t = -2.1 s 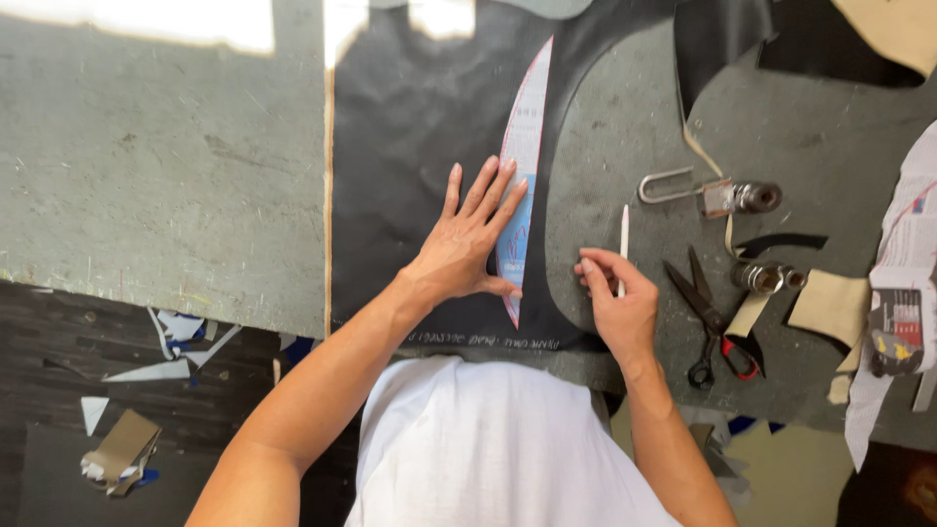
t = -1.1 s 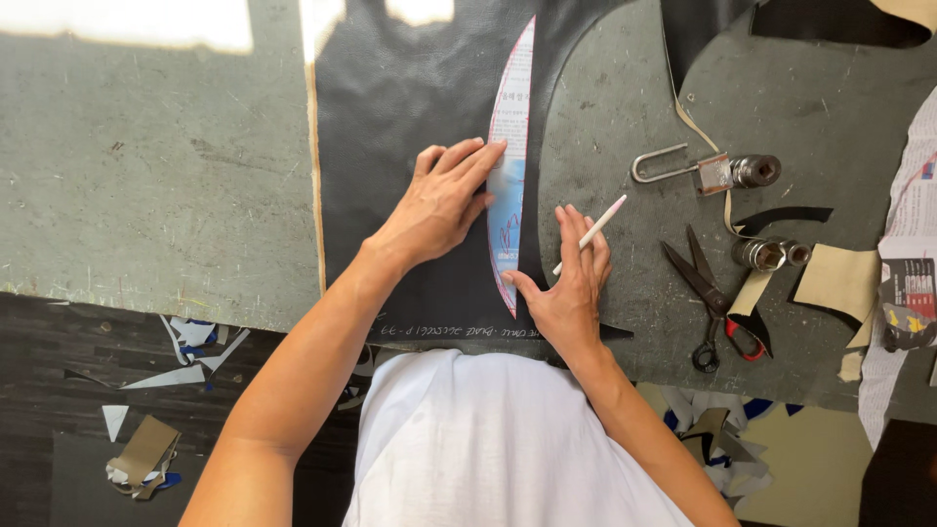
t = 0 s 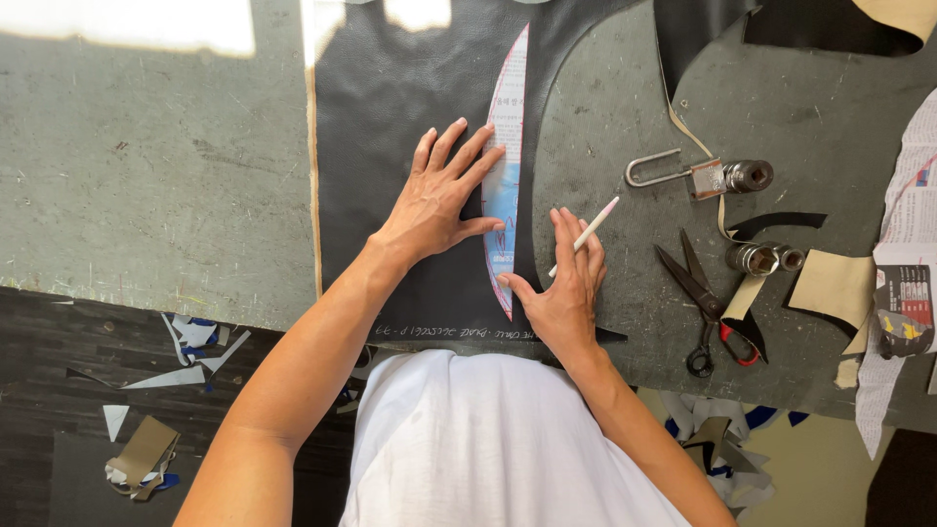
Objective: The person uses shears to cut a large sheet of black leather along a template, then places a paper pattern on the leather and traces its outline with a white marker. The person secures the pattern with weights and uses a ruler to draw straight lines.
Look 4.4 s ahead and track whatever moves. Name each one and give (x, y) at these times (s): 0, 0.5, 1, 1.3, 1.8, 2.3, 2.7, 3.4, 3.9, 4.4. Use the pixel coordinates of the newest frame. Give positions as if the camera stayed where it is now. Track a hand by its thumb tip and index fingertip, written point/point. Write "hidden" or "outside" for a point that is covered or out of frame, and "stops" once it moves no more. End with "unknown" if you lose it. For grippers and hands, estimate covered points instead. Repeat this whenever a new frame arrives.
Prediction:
left hand: (499, 233)/(501, 148) (501, 257)/(502, 145) stops
right hand: (500, 282)/(557, 213) (499, 286)/(557, 213) (501, 299)/(557, 214) (501, 299)/(556, 214) (503, 300)/(558, 214) (502, 300)/(558, 213) (504, 299)/(558, 213) (503, 299)/(557, 214) (504, 302)/(557, 216) (503, 309)/(556, 217)

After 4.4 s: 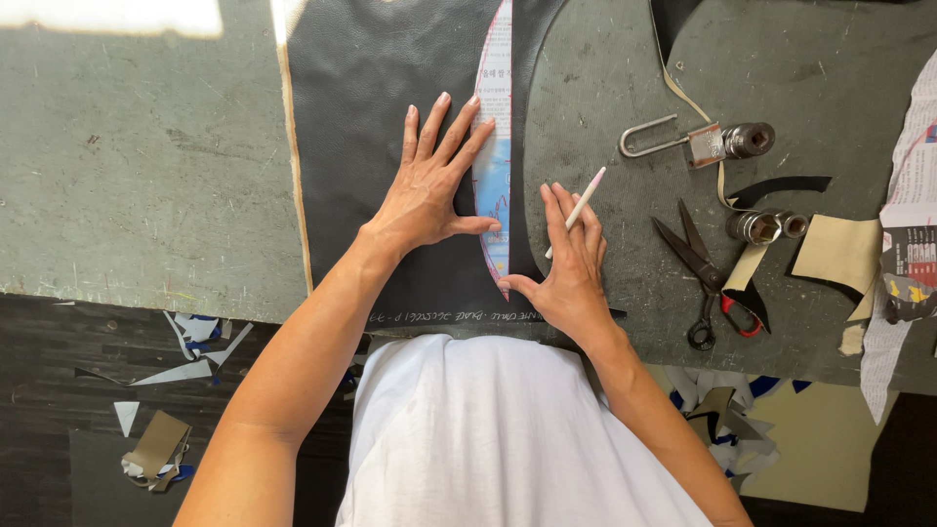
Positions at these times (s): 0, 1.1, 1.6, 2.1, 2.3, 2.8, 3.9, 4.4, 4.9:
white marker pen: (577, 211) (575, 213) (782, 209) (783, 131) (703, 108) (742, 57) (691, 128) (695, 148) (563, 111)
long-shackle metal padlock: (679, 142) (679, 142) (679, 142) (679, 142) (662, 137) (690, 130) (651, 177) (645, 182) (531, 175)
right hand: (498, 289)/(548, 191) (500, 293)/(549, 189) (682, 223)/(744, 178) (717, 190)/(735, 138) (721, 171)/(689, 108) (684, 164)/(692, 92) (614, 175)/(632, 163) (600, 193)/(641, 156) (510, 198)/(518, 144)

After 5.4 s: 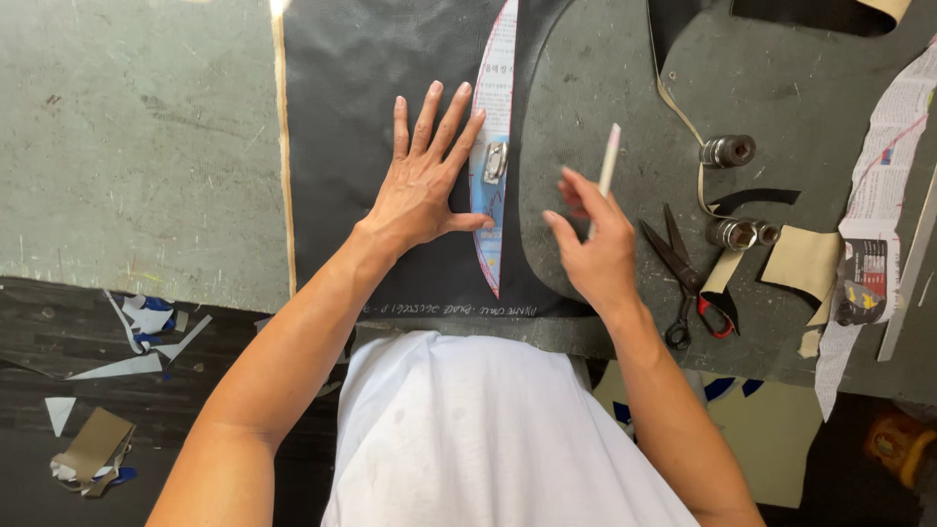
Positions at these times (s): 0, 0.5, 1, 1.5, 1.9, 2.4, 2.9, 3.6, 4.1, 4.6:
white marker pen: (606, 168) (586, 190) (550, 118) (533, 115) (532, 113) (533, 113) (537, 119) (531, 122) (771, 113) (746, 67)
dark-topped metal socket: (728, 151) (728, 151) (728, 151) (728, 151) (728, 151) (728, 151) (728, 151) (728, 151) (699, 132) (665, 111)
left hand: (486, 229)/(478, 109) (494, 286)/(474, 199) (495, 283)/(489, 207) (499, 281)/(487, 207) (499, 284)/(488, 209) (500, 284)/(488, 209) (500, 285)/(489, 211) (499, 286)/(487, 210) (498, 288)/(487, 211) (489, 269)/(487, 223)
right hand: (548, 216)/(564, 170) (543, 238)/(543, 220) (491, 200)/(507, 131) (478, 189)/(493, 132) (480, 186)/(492, 134) (481, 188)/(495, 136) (481, 191)/(497, 140) (477, 195)/(490, 144) (666, 153)/(712, 106) (658, 129)/(684, 86)

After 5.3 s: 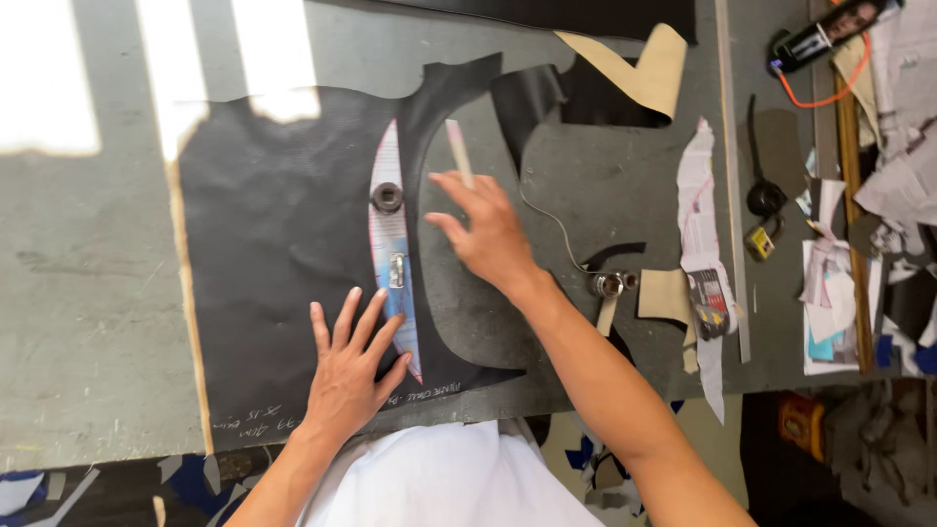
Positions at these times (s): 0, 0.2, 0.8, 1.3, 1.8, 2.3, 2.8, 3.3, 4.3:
white marker pen: (460, 155) (622, 224) (641, 260) (422, 304) (715, 260) (785, 303) (824, 303) (725, 353) (516, 460)
wide chrome socket: (606, 284) (606, 284) (604, 284) (409, 342) stops
long metal ruler: (732, 173) (732, 173) (732, 173) (732, 173) (732, 173) (720, 152) (747, 168) (726, 298) (453, 225)
left hand: (408, 357)/(400, 317) (408, 358)/(398, 318) (409, 380)/(409, 351) (401, 386)/(403, 360) (376, 381)/(384, 359) (343, 339)/(345, 315) (317, 333)/(319, 313) (265, 231)/(273, 208) (352, 231)/(366, 217)
right hand: (439, 218)/(443, 177) (569, 257)/(586, 228) (593, 292)/(609, 267) (408, 358)/(399, 323) (671, 281)/(669, 271) (730, 302)/(749, 296) (772, 304)/(777, 293) (674, 436)/(656, 436) (478, 465)/(482, 472)

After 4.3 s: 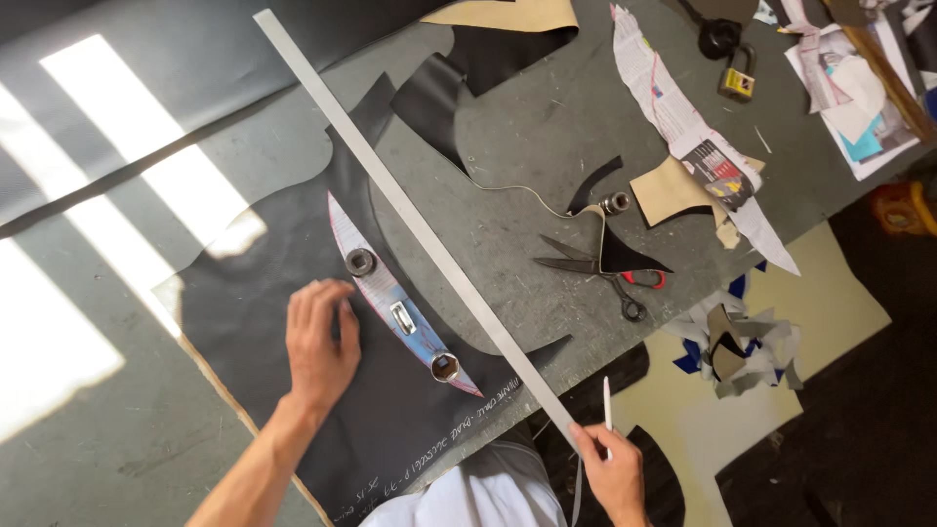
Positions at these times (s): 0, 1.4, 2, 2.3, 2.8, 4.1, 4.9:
white marker pen: (608, 410) (505, 192) (361, 229) (362, 218) (375, 219) (466, 324) (504, 194)
long-shackle metal padlock: (403, 318) (488, 230) stops
long metal ruler: (430, 244) (352, 238) stops
left hand: (345, 305)/(347, 289) (406, 335)/(383, 289) (408, 335)/(382, 297) (409, 335)/(381, 288) (409, 337)/(383, 289) (413, 346)/(387, 298) (365, 301)/(308, 257)
right hand: (576, 431)/(583, 435) (473, 251)/(473, 212) (356, 302)/(339, 248) (367, 272)/(349, 245) (377, 282)/(359, 246) (450, 378)/(438, 342) (466, 251)/(473, 208)

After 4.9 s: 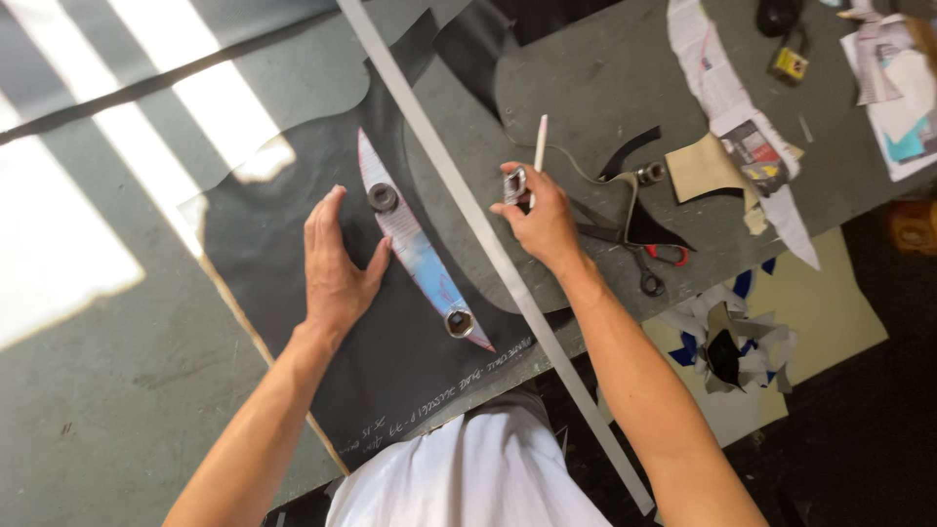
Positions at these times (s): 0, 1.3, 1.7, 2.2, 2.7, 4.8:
white marker pen: (539, 151) (607, 381) (590, 404) (591, 403) (581, 391) (567, 390)
long-shackle metal padlock: (515, 187) (414, 248) stops
long metal ruler: (490, 242) (497, 271) (471, 279) stops
left hand: (387, 243)/(337, 188) (363, 150)/(357, 129) (368, 147)/(363, 74) (367, 150)/(367, 96) (364, 149)/(362, 98) (365, 150)/(361, 102)
right hand: (493, 206)/(505, 162) (555, 393)/(568, 379) (539, 419)/(552, 403) (539, 419)/(555, 396) (537, 404)/(548, 378) (532, 401)/(534, 379)

